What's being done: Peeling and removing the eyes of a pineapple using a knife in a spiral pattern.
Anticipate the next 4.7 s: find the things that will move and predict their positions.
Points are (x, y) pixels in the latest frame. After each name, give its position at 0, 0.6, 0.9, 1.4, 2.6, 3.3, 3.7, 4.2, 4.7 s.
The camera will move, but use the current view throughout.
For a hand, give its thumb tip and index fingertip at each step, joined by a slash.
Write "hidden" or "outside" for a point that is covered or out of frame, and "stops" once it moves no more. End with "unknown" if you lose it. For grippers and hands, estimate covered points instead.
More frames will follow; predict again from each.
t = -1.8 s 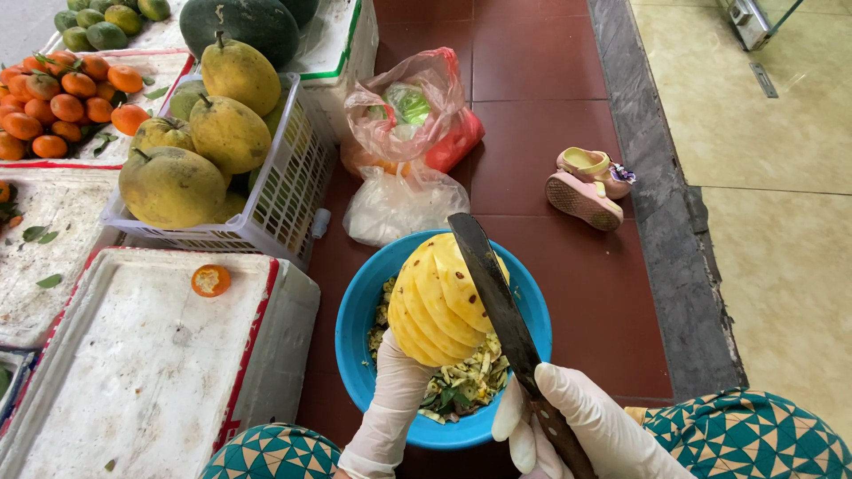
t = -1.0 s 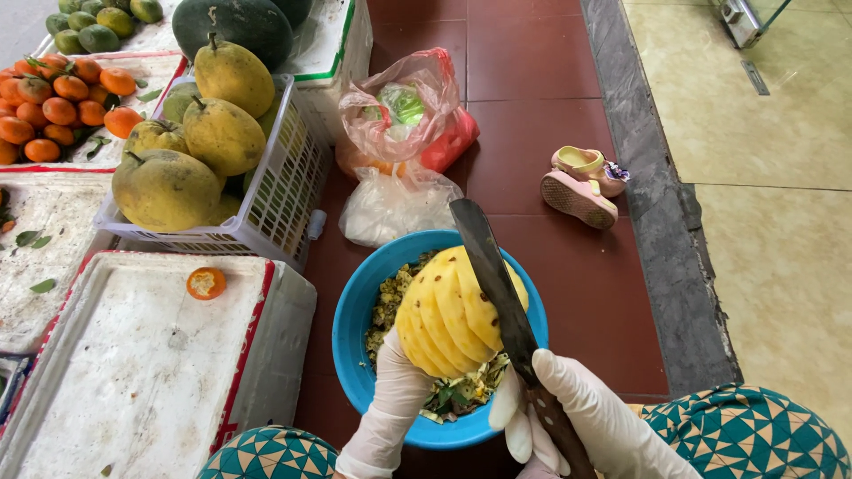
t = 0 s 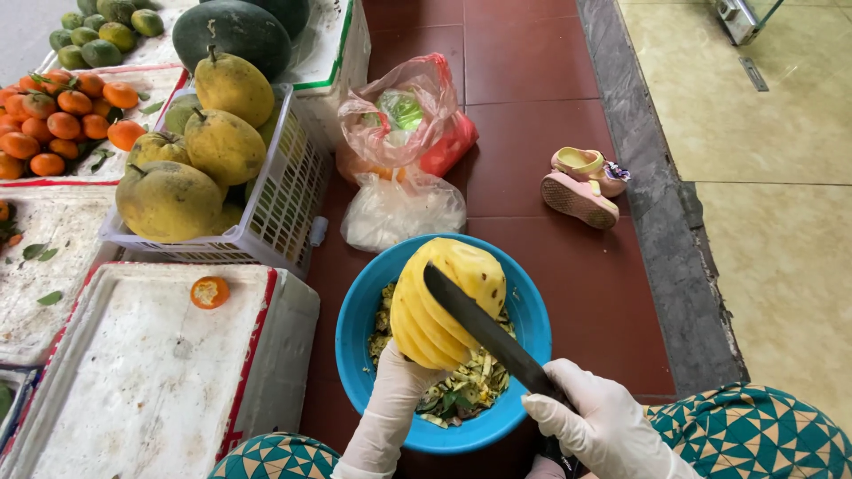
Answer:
peeled yellow pineapple: (446, 302) (434, 306) (437, 312) (429, 285) (451, 273) (443, 276) (445, 276) (453, 285) (469, 305)
dark-bladed knife with wooden handle: (513, 357) (498, 364) (491, 352) (548, 372) (516, 338) (504, 318) (519, 328) (518, 329) (529, 305)
left hand: (418, 340)/(428, 338) (407, 331)/(403, 307) (404, 328)/(398, 304) (443, 358)/(429, 333) (454, 353)/(447, 330) (420, 298)/(430, 286) (442, 356)/(434, 336) (440, 366)/(434, 348) (444, 329)/(452, 313)
right hand: (530, 399)/(531, 398) (514, 409)/(524, 415) (505, 396)/(507, 411) (556, 378)/(531, 398) (531, 368)/(523, 365) (510, 347)/(501, 370) (547, 347)/(506, 406) (541, 344)/(506, 407) (543, 312)/(499, 371)

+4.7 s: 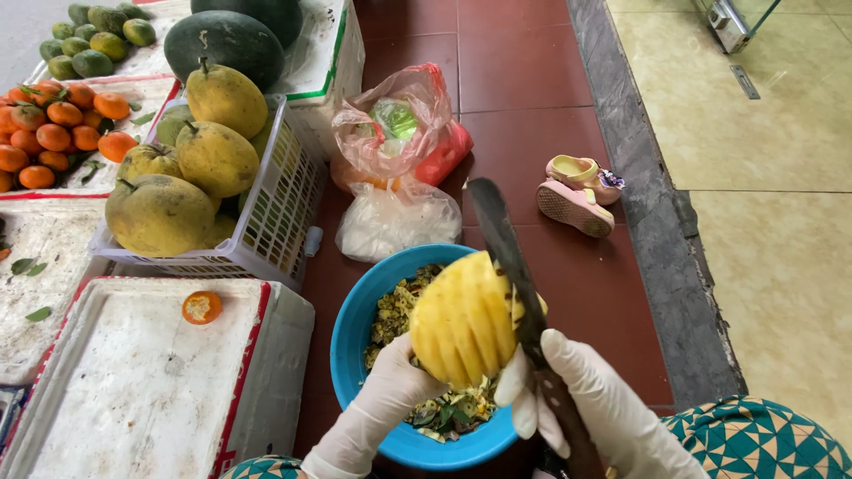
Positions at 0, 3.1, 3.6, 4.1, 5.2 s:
peeled yellow pineapple: (469, 319) hidden hidden (455, 310) (449, 307)
dark-bladed knife with wooden handle: (531, 326) (533, 347) (534, 350) (582, 332) (504, 360)
right hand: (545, 334)/(501, 394) (561, 371)/(522, 436) (562, 377)/(522, 415) (604, 361)/(556, 417) (517, 398)/(526, 410)

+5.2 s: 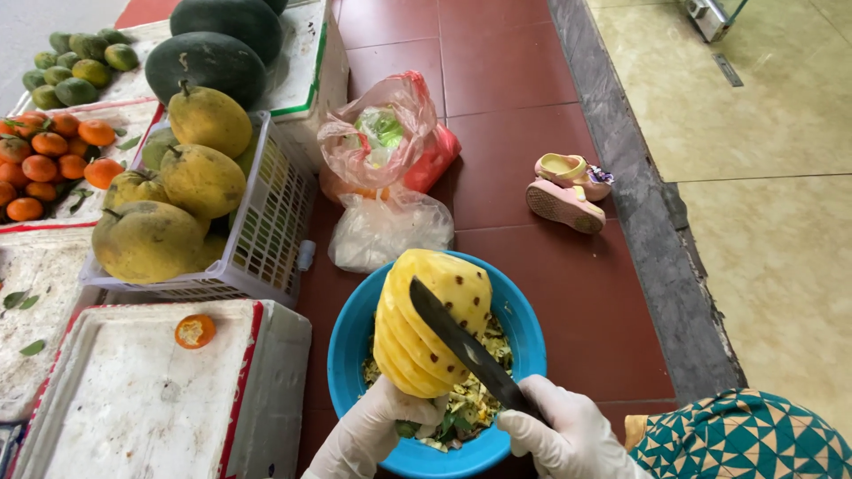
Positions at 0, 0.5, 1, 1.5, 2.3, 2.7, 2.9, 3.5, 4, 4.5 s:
dark-bladed knife with wooden handle: (489, 373) (483, 362) (489, 364) (515, 361) (514, 366) (512, 364) (512, 364) (539, 337) (486, 381) (481, 380)
left hand: (441, 415)/(450, 395) (429, 379)/(431, 373) (443, 404)/(438, 379) (435, 416)/(457, 400) (435, 420)/(464, 400) (434, 422)/(455, 407) (434, 423)/(455, 406) (438, 410)/(440, 396) (423, 394)/(439, 376) (431, 403)/(446, 390)
right hand: (503, 412)/(514, 423) (496, 400)/(499, 418) (520, 401)/(507, 425) (557, 374)/(512, 388) (542, 392)/(490, 389) (549, 379)/(508, 388) (551, 382)/(498, 391) (557, 353)/(519, 419) (501, 414)/(516, 428) (493, 416)/(507, 429)

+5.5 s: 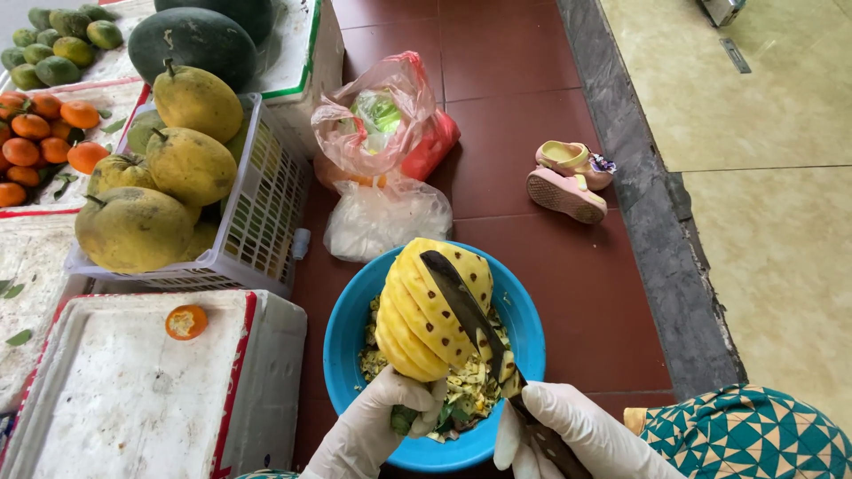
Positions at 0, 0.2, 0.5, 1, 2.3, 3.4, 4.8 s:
peeled yellow pineapple: (433, 309) (434, 312) (433, 311) (446, 325) (434, 310) (427, 296) (429, 310)
dark-bladed knife with wooden handle: (503, 365) (499, 361) (498, 361) (490, 353) (485, 396) (470, 399) (493, 380)
left hand: (433, 399)/(454, 381) (432, 401)/(454, 391) (430, 403)/(441, 404) (443, 422)/(456, 397) (426, 401)/(452, 388) (422, 386)/(439, 373) (420, 398)/(447, 384)
right hand: (530, 379)/(507, 454) (528, 377)/(503, 452) (524, 376)/(501, 451) (515, 360)/(481, 431) (504, 432)/(504, 439) (487, 441)/(497, 446) (515, 399)/(495, 473)

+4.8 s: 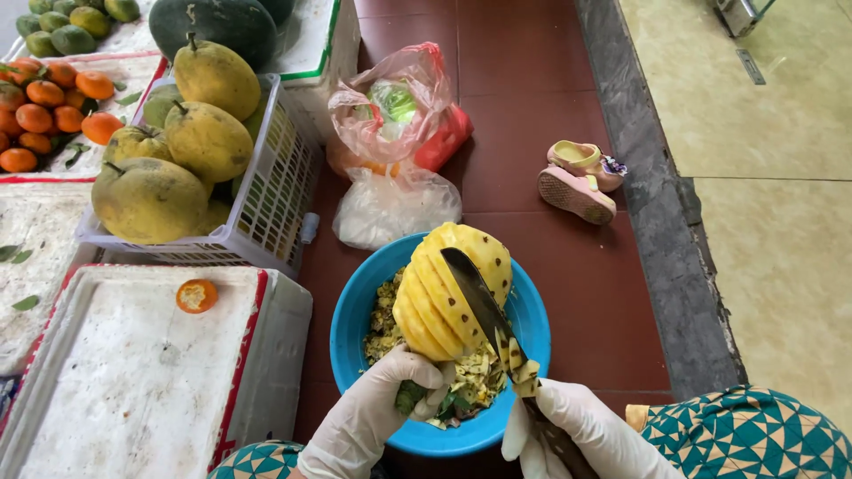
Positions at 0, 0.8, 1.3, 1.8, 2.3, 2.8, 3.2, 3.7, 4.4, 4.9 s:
peeled yellow pineapple: (451, 291) (470, 306) (434, 283) (435, 283) (435, 282) (451, 295) (433, 285) (440, 291) (414, 277) (419, 297)
dark-bladed knife with wooden handle: (514, 361) (503, 358) (538, 366) (505, 383) (507, 384) (495, 369) (535, 368) (508, 372) (541, 360) (543, 348)
left hand: (441, 375)/(465, 364) (448, 395)/(457, 391) (432, 370)/(459, 349) (433, 375)/(454, 356) (435, 374)/(453, 355) (450, 389)/(443, 386) (440, 374)/(444, 360) (441, 387)/(448, 362) (430, 364)/(433, 355) (430, 398)/(419, 406)
right hand: (536, 379)/(513, 450) (526, 368)/(498, 438) (549, 408)/(530, 427) (521, 428)/(521, 415) (525, 432)/(524, 423) (505, 415)/(520, 418) (543, 406)/(528, 434) (526, 413)/(513, 441) (554, 390)/(534, 404) (554, 378)/(531, 394)

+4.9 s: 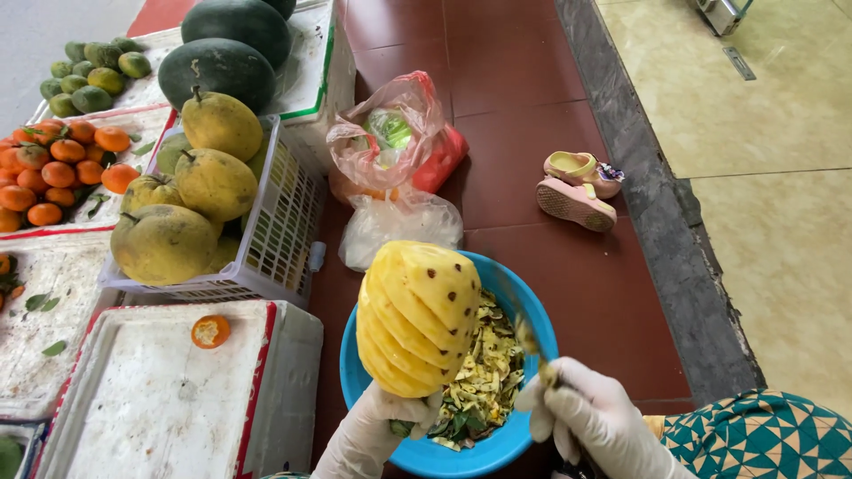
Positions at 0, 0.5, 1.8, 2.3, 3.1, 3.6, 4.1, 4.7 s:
peeled yellow pineapple: (417, 317) (393, 317) (500, 362) (499, 347) (407, 306) (410, 309) (401, 313) (441, 314)
dark-bladed knife with wooden handle: (538, 359) (515, 363) (537, 319) (555, 323) (476, 385) (477, 385) (467, 386) (465, 367)
left hand: (434, 415)/(424, 424) (418, 408)/(434, 390) (477, 468)/(506, 444) (481, 404)/(479, 377) (432, 352)/(412, 320) (392, 361)/(401, 328) (362, 360)/(384, 325) (399, 348)/(423, 322)
right hand: (549, 388)/(531, 405) (507, 371)/(541, 384) (577, 340)/(544, 382) (562, 343)/(521, 359) (490, 434)/(508, 424) (492, 429)/(513, 426) (474, 429)/(485, 425) (467, 413)/(465, 390)

